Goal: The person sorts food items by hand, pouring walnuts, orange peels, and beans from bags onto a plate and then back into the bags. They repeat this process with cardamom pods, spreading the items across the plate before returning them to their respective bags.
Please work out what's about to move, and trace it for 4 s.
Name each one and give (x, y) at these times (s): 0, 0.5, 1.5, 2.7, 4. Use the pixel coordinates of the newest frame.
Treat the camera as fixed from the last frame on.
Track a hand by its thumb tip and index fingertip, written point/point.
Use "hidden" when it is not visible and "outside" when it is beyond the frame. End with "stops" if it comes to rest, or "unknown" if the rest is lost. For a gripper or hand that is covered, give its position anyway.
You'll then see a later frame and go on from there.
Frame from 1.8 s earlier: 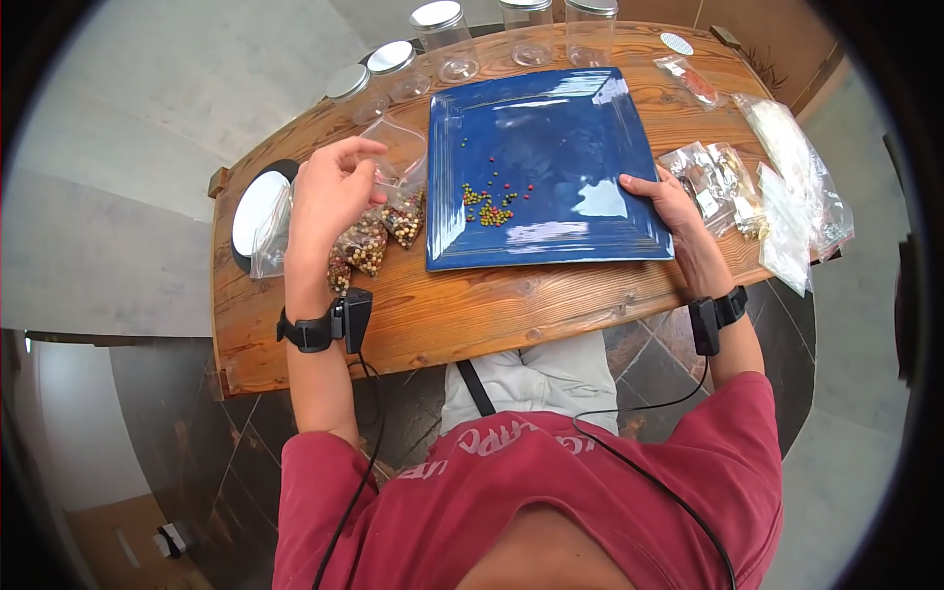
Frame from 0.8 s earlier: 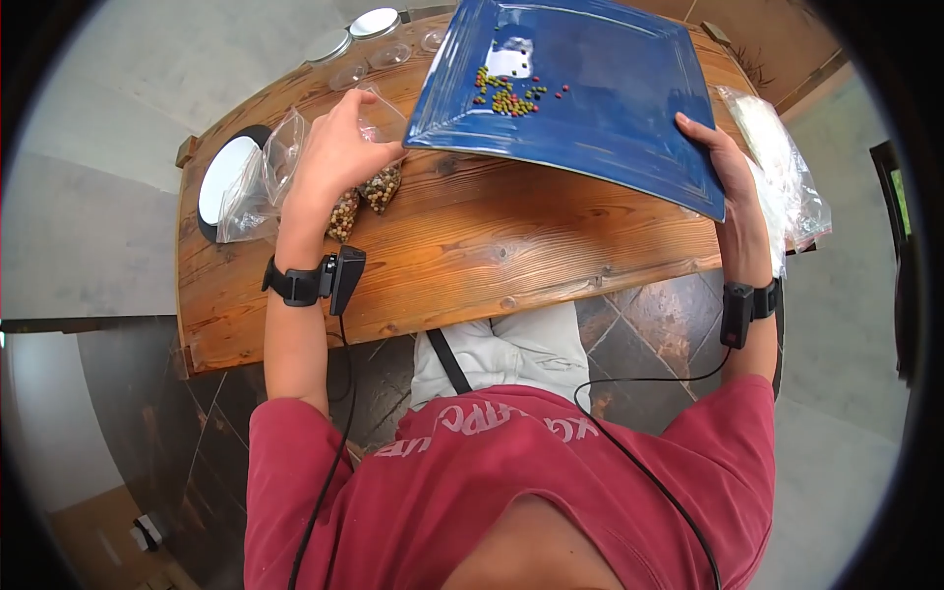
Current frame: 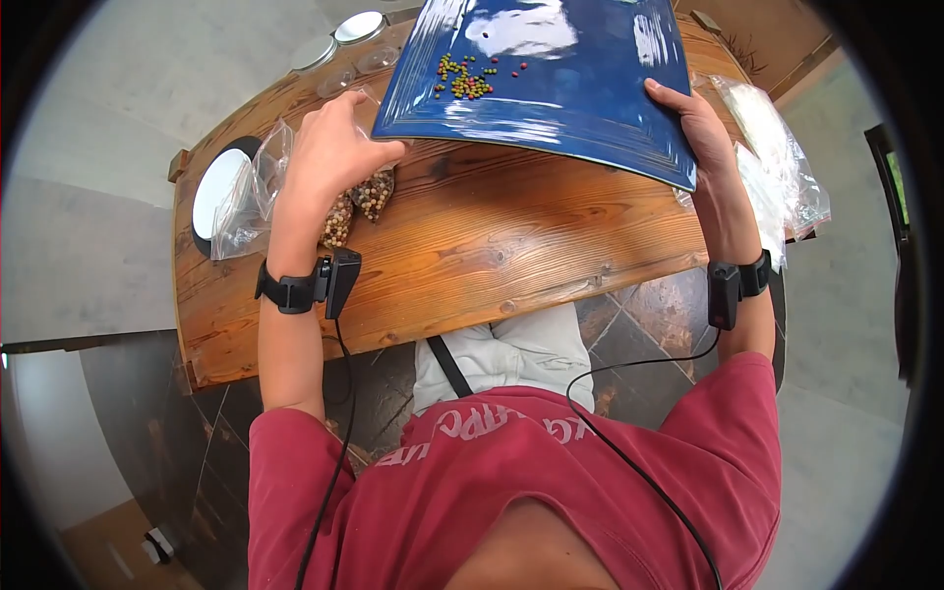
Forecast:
blue square plate: (543, 71) (550, 77) (567, 101) (578, 106) (577, 102)
clear zip bag of mixed beans: (373, 170) (386, 174) (394, 185) stops
small green and red beans: (465, 81) (465, 86) (453, 128) (471, 133) hidden
left hand: (391, 147)/(359, 94) (403, 157)/(372, 103) (418, 175)/(392, 112) (428, 172)/(396, 110) (385, 171)/(368, 109)
right hand: (647, 79)/(635, 78) (660, 86)/(648, 81) (675, 94)/(667, 90) (684, 79)/(670, 67) (697, 67)/(682, 46)

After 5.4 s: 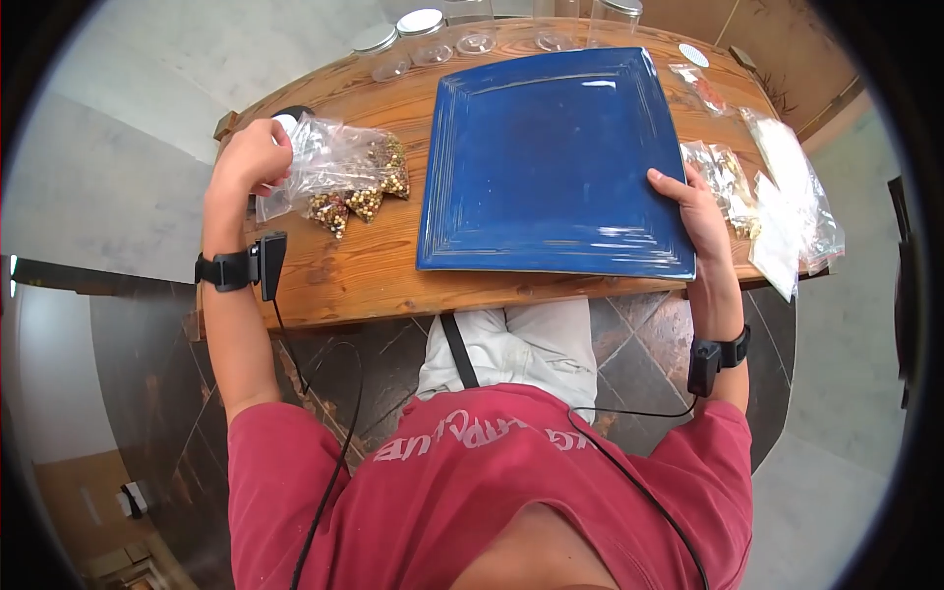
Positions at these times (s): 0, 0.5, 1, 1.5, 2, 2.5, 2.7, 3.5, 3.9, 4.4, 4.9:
blue square plate: (552, 162) (531, 170) (542, 180) (519, 171) (510, 165) (507, 167) (517, 165) (515, 173) stops
clear zip bag of mixed beans: (354, 159) (368, 160) (394, 142) (365, 158) (374, 158) (372, 154) (368, 147) (390, 169) (365, 123) stops
small labelled zip bag for brown pods: (708, 174) (708, 174) (708, 174) (708, 174) (708, 174) (708, 174) (708, 174) (688, 161) (699, 155) (499, 56) (518, 90)
left hand: (278, 156)/(282, 149) (365, 136)/(310, 165) (373, 114)/(367, 110) (319, 139)/(315, 130) (334, 130)/(336, 116) (333, 131)/(332, 110) (341, 133)/(331, 107) (425, 185)/(439, 154) (503, 168)/(519, 133) (456, 57)/(445, 44) (516, 100)/(498, 72)
right hand: (649, 171)/(642, 159) (622, 169)/(616, 153) (635, 185)/(630, 171) (609, 172)/(604, 161) (605, 158)/(609, 154) (598, 169)/(626, 172) (599, 165)/(630, 174) (672, 180)/(680, 174) (703, 172)/(706, 175) (550, 35)/(526, 33) (526, 78)/(525, 72)

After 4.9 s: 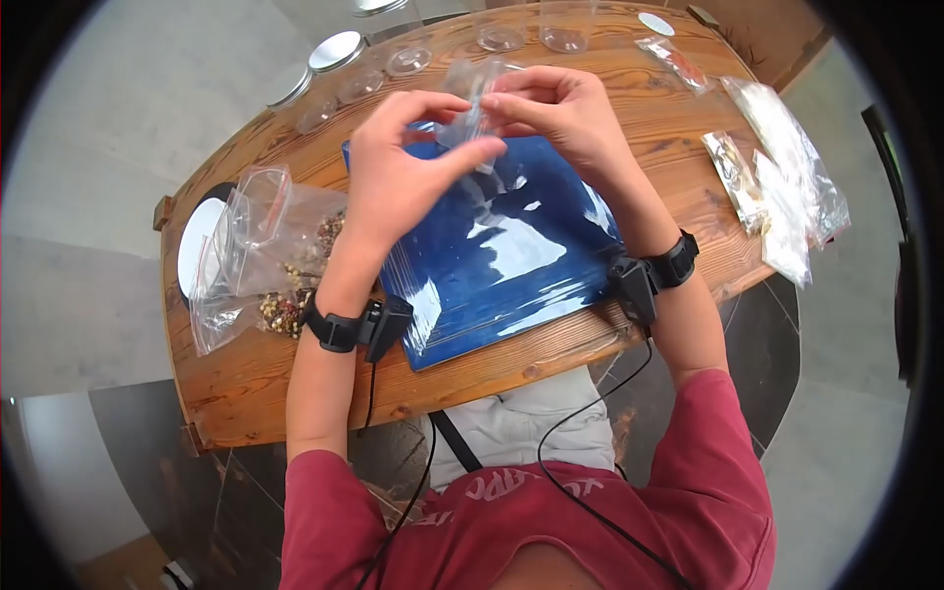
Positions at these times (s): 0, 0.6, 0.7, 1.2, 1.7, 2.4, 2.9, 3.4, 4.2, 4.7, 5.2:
small labelled zip bag for brown pods: (478, 118) (485, 140) (488, 146) (484, 158) (476, 159) (458, 204) (453, 201) (431, 179) (436, 162) (446, 163) (434, 153)
brown cardamom pod: hidden hidden hidden hidden hidden hidden hidden (493, 190) (486, 140) hidden hidden
left hand: (483, 139)/(451, 104) (468, 136)/(465, 132) (468, 137)/(468, 134) (467, 149)/(451, 125) (452, 197)/(474, 114) (412, 246)/(448, 148) (419, 241)/(447, 146) (424, 218)/(418, 138) (439, 195)/(426, 126) (461, 196)/(441, 123) (442, 191)/(447, 100)
right hand: (492, 105)/(486, 96) (478, 123)/(475, 132) (479, 123)/(472, 140) (496, 132)/(498, 152) (499, 164)/(504, 163) (505, 230)/(469, 147) (481, 229)/(454, 161) (507, 163)/(497, 143) (495, 149)/(495, 123) (487, 139)/(487, 128) (532, 173)/(531, 162)

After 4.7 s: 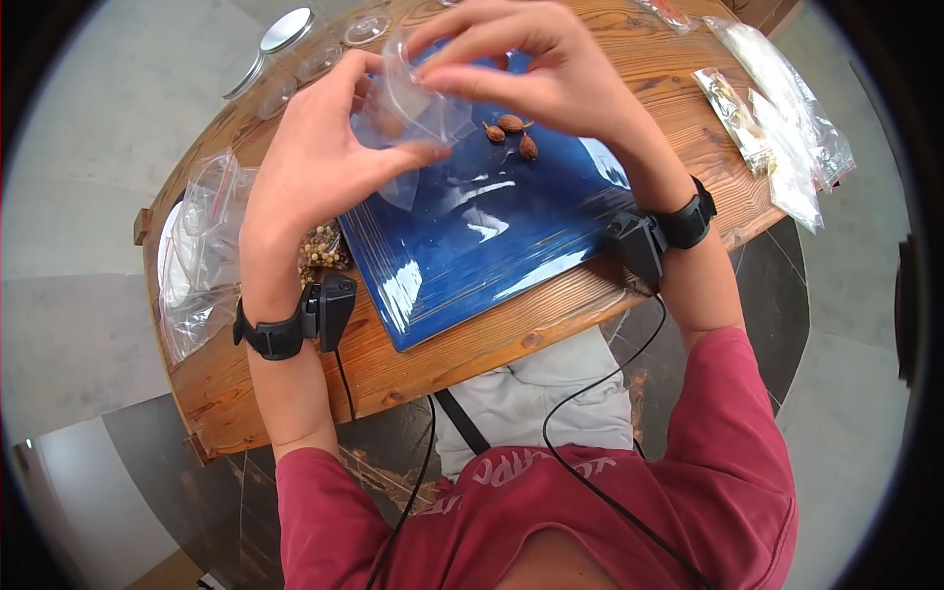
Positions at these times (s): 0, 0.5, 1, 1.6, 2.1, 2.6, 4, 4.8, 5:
small labelled zip bag for brown pods: (410, 118) (396, 109) (410, 111) (419, 121) (420, 117) (435, 128) (445, 109) (435, 144) (469, 164)
brown cardamom pod: (494, 133) (494, 133) (494, 133) (463, 102) hidden hidden hidden hidden hidden
brown cardamom pod: (528, 147) (528, 147) (528, 147) (528, 147) (527, 144) (462, 105) hidden hidden hidden
left hand: (426, 146)/(394, 71) (404, 144)/(396, 44) (410, 145)/(402, 54) (401, 156)/(414, 65) (408, 150)/(411, 59) (420, 161)/(421, 64) (414, 74)/(411, 68) (388, 79)/(393, 78) (454, 91)/(448, 91)
right hand: (441, 70)/(440, 60) (508, 116)/(506, 105) (460, 74)/(467, 61) (481, 116)/(491, 110) (523, 145)/(542, 118) (480, 113)/(464, 95) (461, 62)/(471, 61) (476, 58)/(468, 69) (490, 84)/(493, 89)

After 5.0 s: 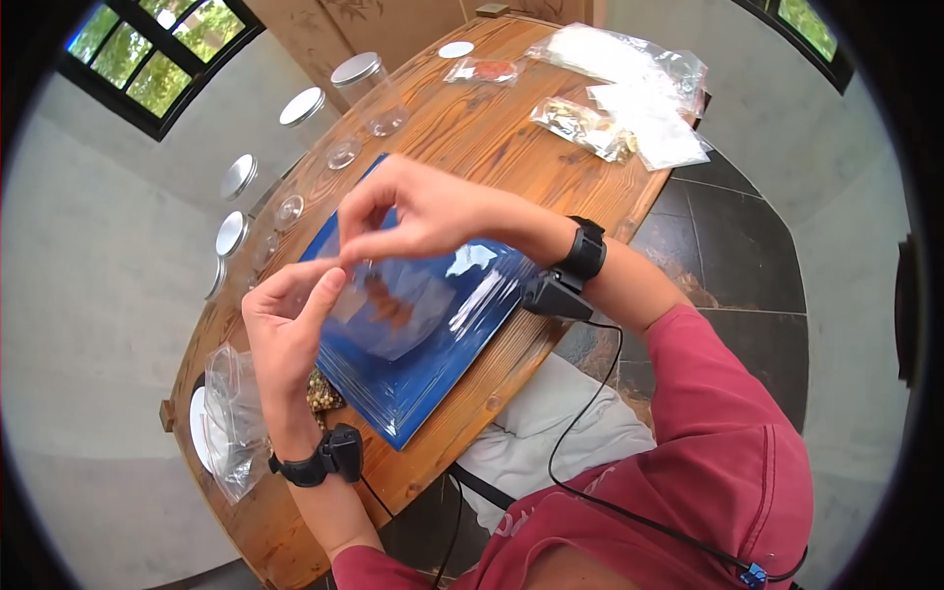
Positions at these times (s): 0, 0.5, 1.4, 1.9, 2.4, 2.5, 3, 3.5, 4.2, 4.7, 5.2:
small labelled zip bag for brown pods: (386, 298) (433, 308) (504, 144) stops
small labelled zip bag for tan dried pieces: (578, 125) (578, 125) (590, 136) (583, 125) (402, 284) (372, 278) (337, 249) (361, 263) (341, 264) (348, 282) (343, 282)
pile of tan dried pieces: hidden hidden hidden hidden (409, 273) (381, 273) hidden hidden (348, 290) (334, 294) (339, 286)
left hand: (335, 269)/(334, 268) (387, 284)/(381, 262) (386, 312)/(381, 260) (372, 314)/(367, 264) (390, 309)/(325, 217) (361, 294)/(302, 224) (350, 261)/(310, 242) (336, 260)/(343, 270) (340, 306)/(308, 235) (322, 310)/(312, 252) (341, 311)/(303, 232)
right hand: (350, 257)/(358, 255) (421, 257)/(428, 262) (541, 116)/(544, 80) (563, 92)/(559, 71) (344, 235)/(317, 207) (321, 235)/(300, 209) (336, 246)/(345, 244) (339, 268)/(375, 258) (345, 223)/(373, 224) (372, 257)/(354, 238) (375, 292)/(325, 238)

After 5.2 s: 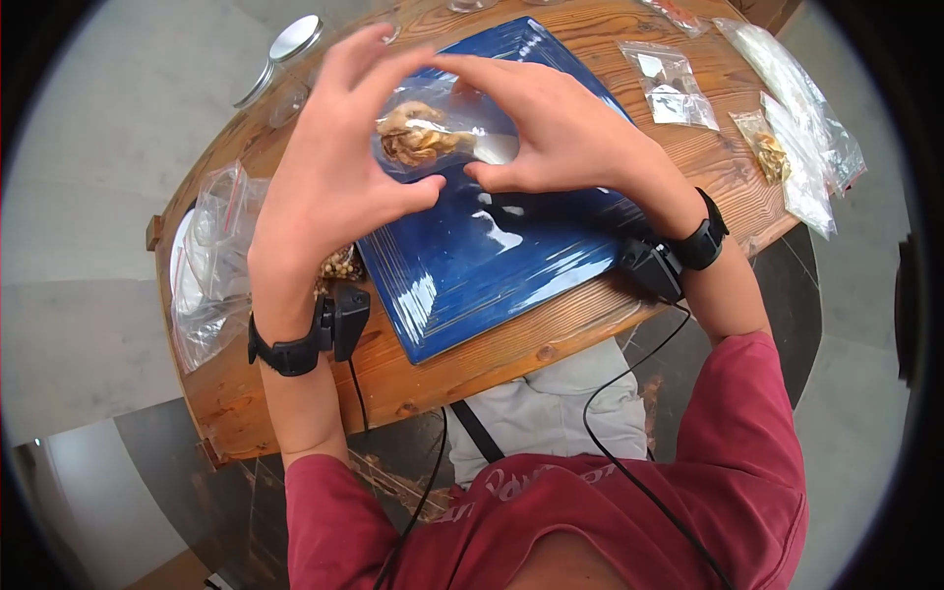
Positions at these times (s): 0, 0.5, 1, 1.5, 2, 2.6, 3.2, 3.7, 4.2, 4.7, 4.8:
small labelled zip bag for tan dried pieces: (443, 130) (447, 86) (449, 90) (439, 88) (399, 61) (396, 86) (342, 112) (303, 104) (389, 93) (417, 103) (430, 104)
pile of tan dried pieces: (417, 136) (447, 96) (451, 142) (464, 148) (474, 168) stops
left hand: (424, 167)/(422, 40) (467, 109)/(404, 30) (478, 126)/(411, 6) (475, 128)/(419, 16) (429, 78)/(382, 21) (401, 100)/(321, 10) (382, 155)/(326, 26) (336, 145)/(297, 2) (424, 141)/outside (424, 139)/(442, 27) (419, 136)/(449, 33)
right hand: (477, 162)/(441, 65) (466, 160)/(446, 101) (460, 195)/(442, 98) (453, 188)/(435, 79) (449, 158)/(440, 71) (468, 91)/(454, 63) (412, 81)/(404, 47) (400, 193)/(395, 182) (399, 75)/(405, 63) (419, 111)/(439, 104) (435, 110)/(454, 101)

